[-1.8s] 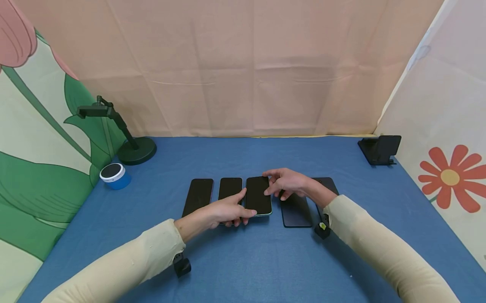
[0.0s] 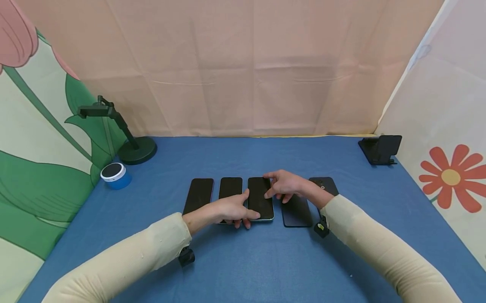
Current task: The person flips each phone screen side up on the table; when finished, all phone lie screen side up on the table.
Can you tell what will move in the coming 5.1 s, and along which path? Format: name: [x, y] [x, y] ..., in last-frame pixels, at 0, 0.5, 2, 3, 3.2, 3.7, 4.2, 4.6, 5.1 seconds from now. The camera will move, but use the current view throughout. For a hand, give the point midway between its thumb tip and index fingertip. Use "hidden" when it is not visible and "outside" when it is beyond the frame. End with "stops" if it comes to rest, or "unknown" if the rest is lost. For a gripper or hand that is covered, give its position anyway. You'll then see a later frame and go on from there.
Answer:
left hand: [250, 200] [252, 200] [252, 211] [254, 210] [257, 208] [277, 205] [285, 213] stops
right hand: [260, 185] [260, 184] [262, 183] [262, 184] [263, 182] [285, 172] [293, 175] [291, 175] [289, 178]

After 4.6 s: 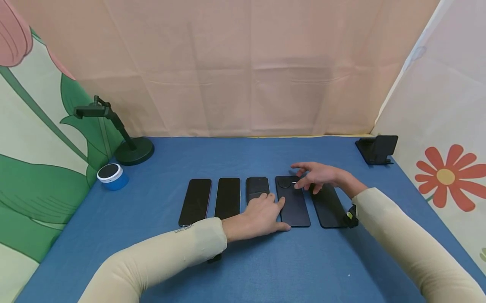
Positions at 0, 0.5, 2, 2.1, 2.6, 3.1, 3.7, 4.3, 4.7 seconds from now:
smartphone with dark navy back: [292, 201] [292, 201] [293, 198] [292, 198] [292, 197] [291, 195] [289, 193] [283, 190] [281, 187]
left hand: [284, 213] [284, 212] [285, 213] [290, 214] [302, 208] [300, 206] [297, 204] [276, 190] [268, 187]

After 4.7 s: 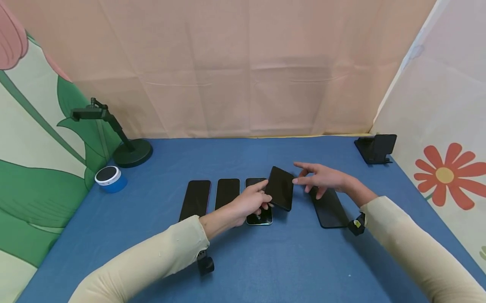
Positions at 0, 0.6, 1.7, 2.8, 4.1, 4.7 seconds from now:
smartphone with dark navy back: [280, 188] [286, 182] [289, 193] [289, 198] stops
left hand: [267, 188] [272, 187] [278, 198] [278, 201] [284, 214] [283, 213]
right hand: [290, 171] [290, 165] [288, 180] stops

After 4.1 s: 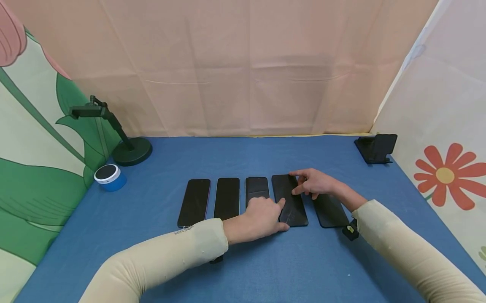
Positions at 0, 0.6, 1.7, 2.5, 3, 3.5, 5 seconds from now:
left hand: [283, 213] [283, 213] [282, 214] [288, 212] [310, 203] [320, 211] [319, 211]
right hand: [287, 182] [288, 182] [287, 182] [292, 177] [316, 174] stops

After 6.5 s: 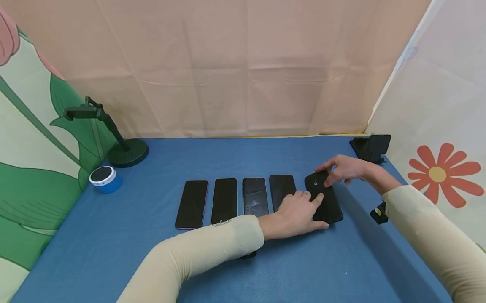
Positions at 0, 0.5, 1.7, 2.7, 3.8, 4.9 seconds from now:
black smartphone with round logo: [323, 197] [323, 196] [320, 192] [311, 188] [318, 186] [318, 196]
left hand: [323, 210] [334, 208] [330, 203] [303, 186] [309, 186] [308, 197]
right hand: [316, 178] [315, 177] [314, 172] [319, 171] [320, 169] [314, 181]

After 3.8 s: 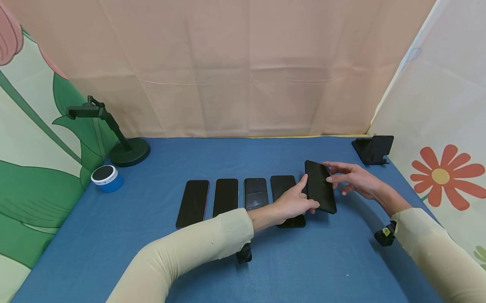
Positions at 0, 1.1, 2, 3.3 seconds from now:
black smartphone with round logo: [320, 187] [320, 197] [319, 199] [319, 201]
left hand: [310, 187] [309, 198] [308, 200] [313, 214]
right hand: [322, 170] [316, 181] stops

